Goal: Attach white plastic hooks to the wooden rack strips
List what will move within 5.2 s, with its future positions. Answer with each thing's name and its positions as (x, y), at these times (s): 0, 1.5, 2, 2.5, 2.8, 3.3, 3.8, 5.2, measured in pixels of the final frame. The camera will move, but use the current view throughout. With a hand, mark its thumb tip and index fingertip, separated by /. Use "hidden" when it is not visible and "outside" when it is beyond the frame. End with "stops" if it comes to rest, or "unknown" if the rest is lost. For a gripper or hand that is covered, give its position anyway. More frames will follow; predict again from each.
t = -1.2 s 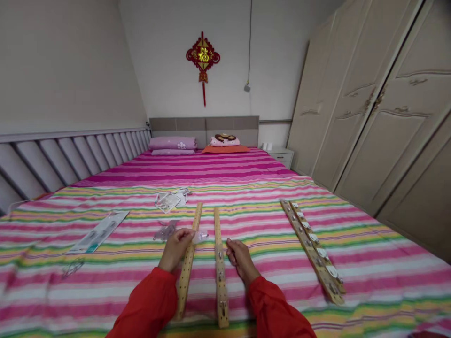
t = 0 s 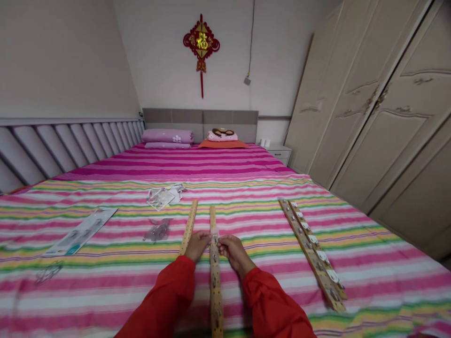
clear adhesive hook: (214, 240) (214, 244) (214, 244) (214, 243) (214, 244) (214, 246) (215, 254) (215, 251)
right hand: (218, 240)/(221, 242) (216, 240)/(222, 243) (216, 244)/(220, 246) (217, 244)/(220, 246) (217, 245)/(219, 246) (216, 246)/(220, 251) (217, 254)/(223, 262) (224, 238)/(223, 253)

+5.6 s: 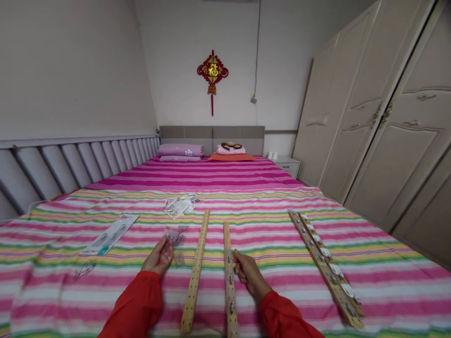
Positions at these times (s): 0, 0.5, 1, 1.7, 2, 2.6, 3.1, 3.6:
clear adhesive hook: (171, 238) (196, 241) (220, 252) (225, 264) (229, 254) (229, 236) (228, 241) (228, 242)
left hand: (168, 240)/(166, 237) (193, 241)/(189, 239) (218, 249)/(213, 247) (225, 261)/(224, 259) (228, 257)/(223, 253) (230, 236)/(226, 237) (228, 238)/(224, 239) (227, 239)/(224, 240)
right hand: (235, 247)/(235, 261) (237, 248)/(240, 258) (220, 261)/(222, 243) (223, 261)/(226, 262) (232, 254)/(235, 253) (232, 238)/(235, 242) (232, 241)/(234, 245) (230, 242)/(234, 246)

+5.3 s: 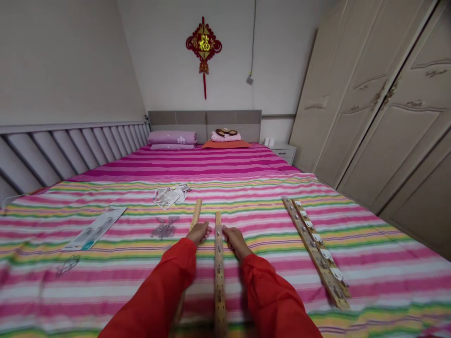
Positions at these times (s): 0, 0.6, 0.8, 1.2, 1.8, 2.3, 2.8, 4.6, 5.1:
clear adhesive hook: (169, 252) (169, 252) (169, 252) (163, 252) (192, 236) (215, 227) (219, 213) (218, 219) (218, 219)
left hand: (214, 218)/(212, 230) (175, 252)/(166, 247) (177, 250)/(163, 241) (168, 251)/(165, 243) (190, 235)/(197, 228) (212, 224)/(219, 222) (220, 213)/(218, 213) (220, 221)/(220, 217) (222, 223)/(222, 216)
right hand: (223, 225)/(227, 236) (229, 235)/(231, 242) (229, 236)/(231, 243) (230, 236)/(230, 242) (223, 233)/(224, 240) (219, 225)/(219, 230) (222, 215)/(224, 216) (220, 222)/(224, 220) (221, 224)/(224, 220)

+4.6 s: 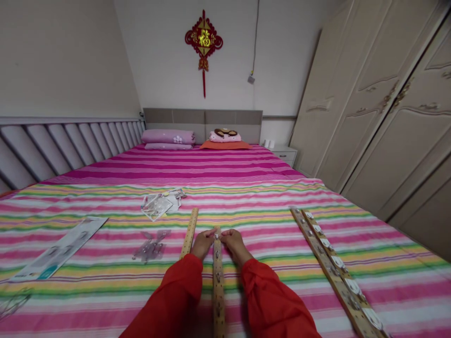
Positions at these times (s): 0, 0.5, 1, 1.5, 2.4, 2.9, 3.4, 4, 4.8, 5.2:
wooden rack strip with hooks: (218, 284) (218, 284) (218, 284) (218, 284) (218, 284) (237, 280) (262, 276) (311, 270) (321, 282) (321, 282)
perforated wooden rack strip: (189, 238) (189, 238) (189, 238) (189, 238) (189, 238) (189, 238) (189, 238) (189, 238) (189, 238) (185, 270)
clear adhesive hook: (218, 269) (218, 269) (218, 269) (218, 269) (218, 269) (237, 261) (258, 252) (308, 251) stops
clear adhesive hook: (218, 253) (218, 253) (218, 253) (218, 253) (218, 253) (236, 243) (254, 232) (302, 234) (297, 231) (297, 231)
clear adhesive hook: (217, 235) (217, 235) (217, 236) (217, 235) (216, 243) (234, 230) (251, 217) (297, 219) (290, 217) (290, 217)
left hand: (219, 236)/(219, 230) (221, 240)/(222, 229) (221, 238)/(222, 229) (220, 237)/(220, 227) (208, 279)/(211, 267) (150, 291)/(155, 285) (151, 291)/(156, 285) (151, 290)/(156, 284) (152, 302)/(158, 296) (183, 309)/(181, 301)
right hand: (219, 238)/(223, 235) (220, 240)/(223, 235) (219, 232)/(225, 236) (224, 226)/(225, 234) outside unknown

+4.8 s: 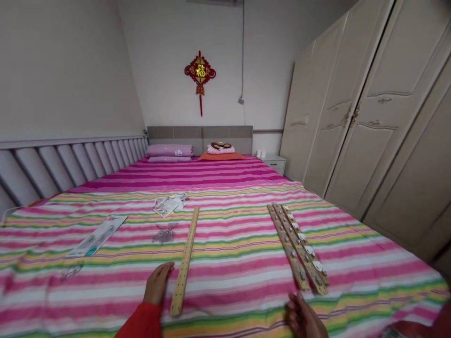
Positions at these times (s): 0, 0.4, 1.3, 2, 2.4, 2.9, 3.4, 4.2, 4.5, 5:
perforated wooden rack strip: (187, 258) (189, 254) (210, 260) stops
clear adhesive hook: hidden hidden (159, 249) (163, 249) (184, 253) (201, 267) (211, 275) (214, 285) (215, 287) (215, 295)
left hand: (171, 263)/(174, 264) (192, 271)/(190, 267) (166, 247)/(163, 248) (165, 249)/(165, 250) (183, 254)/(183, 254) (203, 272)/(199, 277) (209, 282)/(205, 286) (207, 307)/(215, 314) (213, 312)/(221, 317) (206, 288)/(206, 299)
right hand: (293, 292)/(291, 295) (232, 287)/(233, 298) (207, 272)/(212, 261) (209, 271)/(212, 261) (212, 267)/(213, 261) (213, 272)/(214, 267) (215, 270)/(215, 278) (217, 280)/(217, 297) (215, 289)/(216, 296) (219, 288)/(220, 295)

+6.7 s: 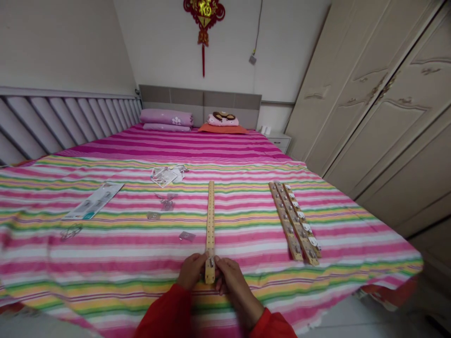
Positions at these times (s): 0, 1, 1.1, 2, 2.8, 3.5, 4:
clear adhesive hook: (187, 237) (187, 237) (187, 237) (187, 231) (213, 233) stops
left hand: (212, 249)/(206, 264) (215, 240)/(211, 255) (215, 237)/(211, 253) (188, 231)/(188, 229) (213, 230)/(210, 230) stops
right hand: (214, 253)/(215, 267) (214, 261)/(213, 264) (213, 257)/(213, 262) (225, 252)/(224, 262) (216, 229)/(217, 233) stops

